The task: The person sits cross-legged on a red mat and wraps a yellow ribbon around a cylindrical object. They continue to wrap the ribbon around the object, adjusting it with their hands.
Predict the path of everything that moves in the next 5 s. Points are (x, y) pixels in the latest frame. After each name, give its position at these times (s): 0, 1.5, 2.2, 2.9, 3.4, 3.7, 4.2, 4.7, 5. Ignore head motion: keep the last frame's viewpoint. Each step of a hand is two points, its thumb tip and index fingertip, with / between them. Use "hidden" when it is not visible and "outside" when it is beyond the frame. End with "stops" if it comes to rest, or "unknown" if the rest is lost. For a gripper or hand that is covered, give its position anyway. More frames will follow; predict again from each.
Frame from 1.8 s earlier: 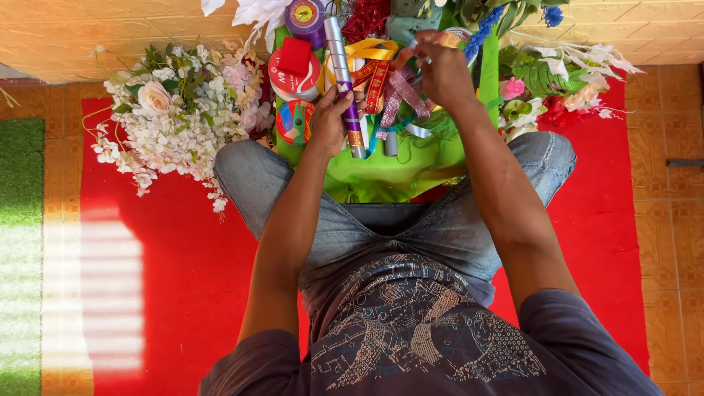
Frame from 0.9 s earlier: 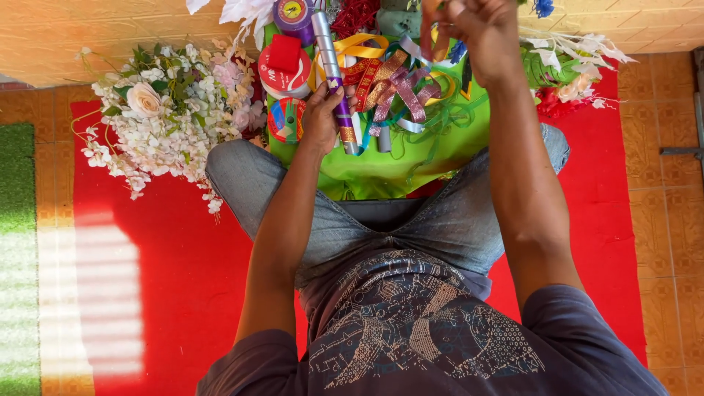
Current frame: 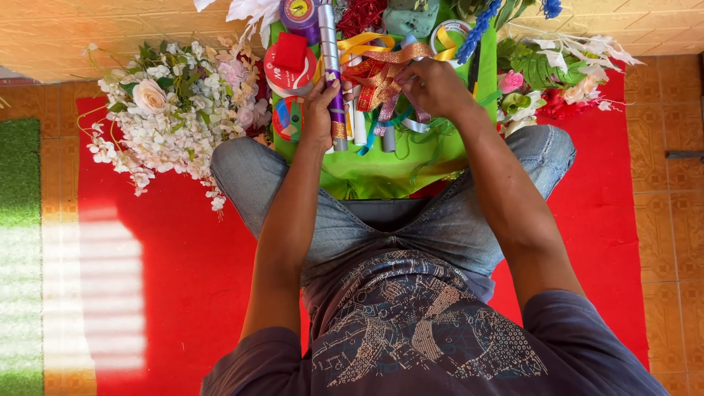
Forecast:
silver and purple ribbon-wrapped tube: (333, 77) (311, 75) (316, 73) (333, 82) (357, 92) (356, 91) (358, 92) (355, 87) (346, 84)
yellow satin ribbon: (363, 44) (363, 44) (394, 30) (391, 72) (385, 70) (387, 68) (388, 69) (395, 74) (420, 67)
copper glitter ribbon: (389, 68) (377, 76) stops
left hand: (338, 84)/(340, 71) (316, 75)/(316, 61) (322, 79)/(323, 67) (345, 91)/(346, 76) (381, 110)/(372, 97) (380, 109)/(370, 97) (382, 112)/(375, 96) (380, 107)/(369, 91) (371, 100)/(361, 84)
right hand: (408, 85)/(399, 81) (358, 135)/(354, 129) (470, 10)/(469, 1) (445, 62)/(441, 65) (385, 82)/(382, 93) (390, 90)/(384, 88) (384, 92)/(390, 90) (414, 57)/(417, 62) (477, 31)/(486, 36)

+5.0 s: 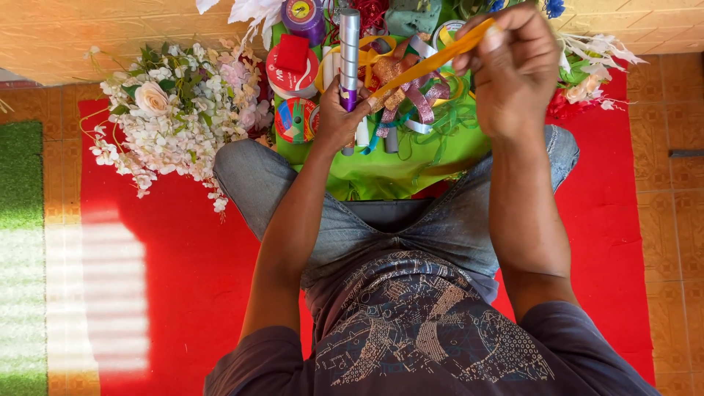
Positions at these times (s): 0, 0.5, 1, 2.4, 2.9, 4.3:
silver and purple ribbon-wrapped tube: (349, 84) (341, 80) (328, 72) (318, 63) (340, 76) (357, 85)
yellow satin ribbon: (424, 66) (467, 70) (431, 74) (381, 51) (389, 66) (384, 70)
left hand: (374, 99)/(363, 83) (365, 95)/(354, 81) (356, 81)/(342, 69) (341, 54)/(330, 48) (361, 80)/(357, 74) (348, 78)/(368, 71)
right hand: (482, 29)/(491, 34) (585, 42)/(592, 39) (555, 16)/(564, 11) (418, 8)/(410, 0) (409, 44)/(403, 54) (404, 52)/(404, 51)

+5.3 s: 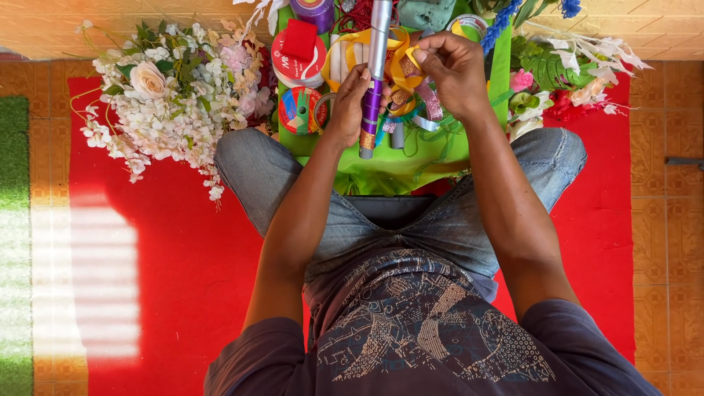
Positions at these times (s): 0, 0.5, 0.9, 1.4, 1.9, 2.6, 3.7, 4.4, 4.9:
silver and purple ribbon-wrapped tube: (375, 77) (391, 92) (389, 94) (394, 95) (390, 99) (386, 108) (354, 112) (358, 117) (366, 121)
yellow satin ribbon: (400, 57) (378, 49) (381, 48) (386, 46) (378, 41) (374, 44) stops
left hand: (369, 75)/(381, 72) (389, 91)/(397, 86) (392, 96)/(397, 87) (392, 88)/(404, 83) (412, 53)/(429, 45) (410, 58)/(423, 50) (353, 49)/(366, 66) (363, 59)/(374, 77) (381, 70)/(387, 87)
right hand: (415, 52)/(415, 48) (429, 37)/(435, 20) (429, 37)/(432, 36) (424, 47)/(429, 49) (413, 48)/(419, 51) (415, 50)/(420, 48) (384, 151)/(386, 142) (386, 135)/(386, 138) (414, 81)/(413, 86)

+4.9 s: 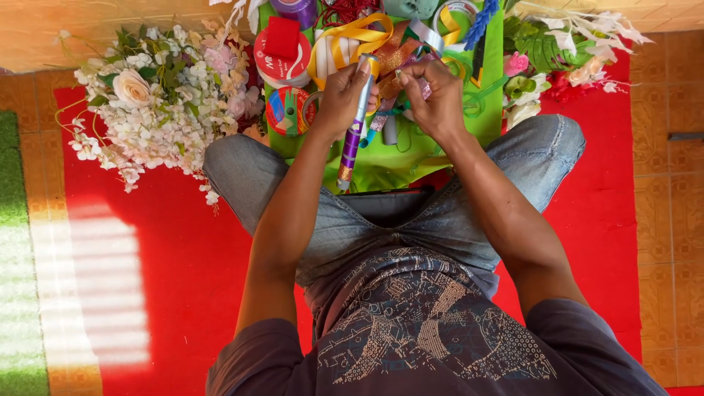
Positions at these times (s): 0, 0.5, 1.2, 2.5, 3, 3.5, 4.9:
left hand: (369, 67)/(376, 84) (377, 75)/(385, 84) (382, 79)/(390, 75) (377, 72)/(384, 97) (371, 69)/(384, 92) (372, 70)/(387, 88) (379, 76)/(399, 84)
right hand: (403, 76)/(403, 82) (387, 71)/(388, 73) (388, 74)/(388, 73) (385, 86)/(382, 72) (386, 81)/(394, 56) (387, 78)/(390, 65) (391, 77)/(393, 71)

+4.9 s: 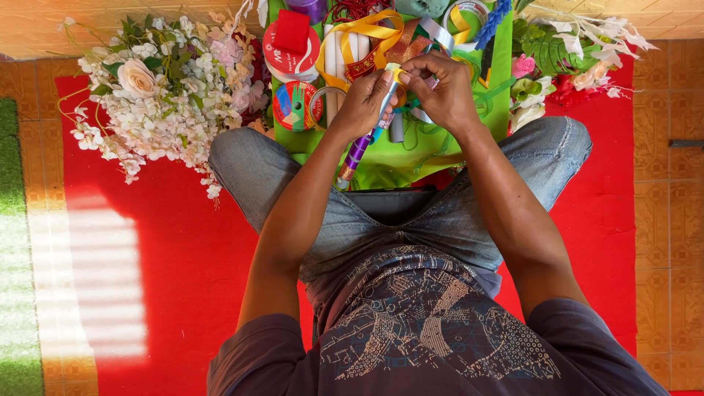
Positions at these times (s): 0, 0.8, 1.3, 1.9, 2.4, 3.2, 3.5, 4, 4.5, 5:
silver and purple ribbon-wrapped tube: (368, 125) (370, 127) (372, 131) (371, 131) (371, 128) (376, 134) (378, 135) (376, 140) (380, 127) (378, 106)
left hand: (389, 73)/(408, 82) (394, 79)/(407, 93) (400, 81)/(404, 61) (389, 74)/(393, 72) (393, 76)/(392, 69) (395, 85)/(394, 74) (397, 88)/(395, 78) (398, 87)/(390, 84) (402, 85)/(401, 72) (405, 88)/(399, 56)
right hand: (401, 75)/(403, 69) (401, 82)/(407, 83) (397, 88)/(405, 90) (399, 88)/(404, 89) (401, 85)/(407, 87) (399, 92)/(404, 93) (399, 95)/(403, 95) (402, 96)/(405, 94) (412, 82)/(416, 83) (418, 75)/(417, 55)

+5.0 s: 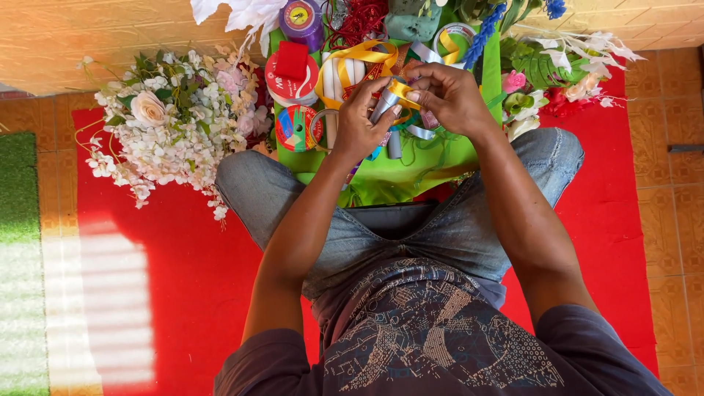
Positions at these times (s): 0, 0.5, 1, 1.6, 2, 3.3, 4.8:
left hand: (397, 108)/(389, 78) (397, 105)/(387, 68) (394, 104)/(395, 73) (395, 104)/(378, 63) (395, 103)/(377, 61) (397, 106)/(395, 81) (406, 118)/(407, 94)
right hand: (409, 95)/(406, 77) (407, 89)/(408, 80) (408, 88)/(411, 78) (407, 88)/(410, 80) (407, 89)/(409, 80) (404, 91)/(408, 83) (412, 112)/(403, 89)

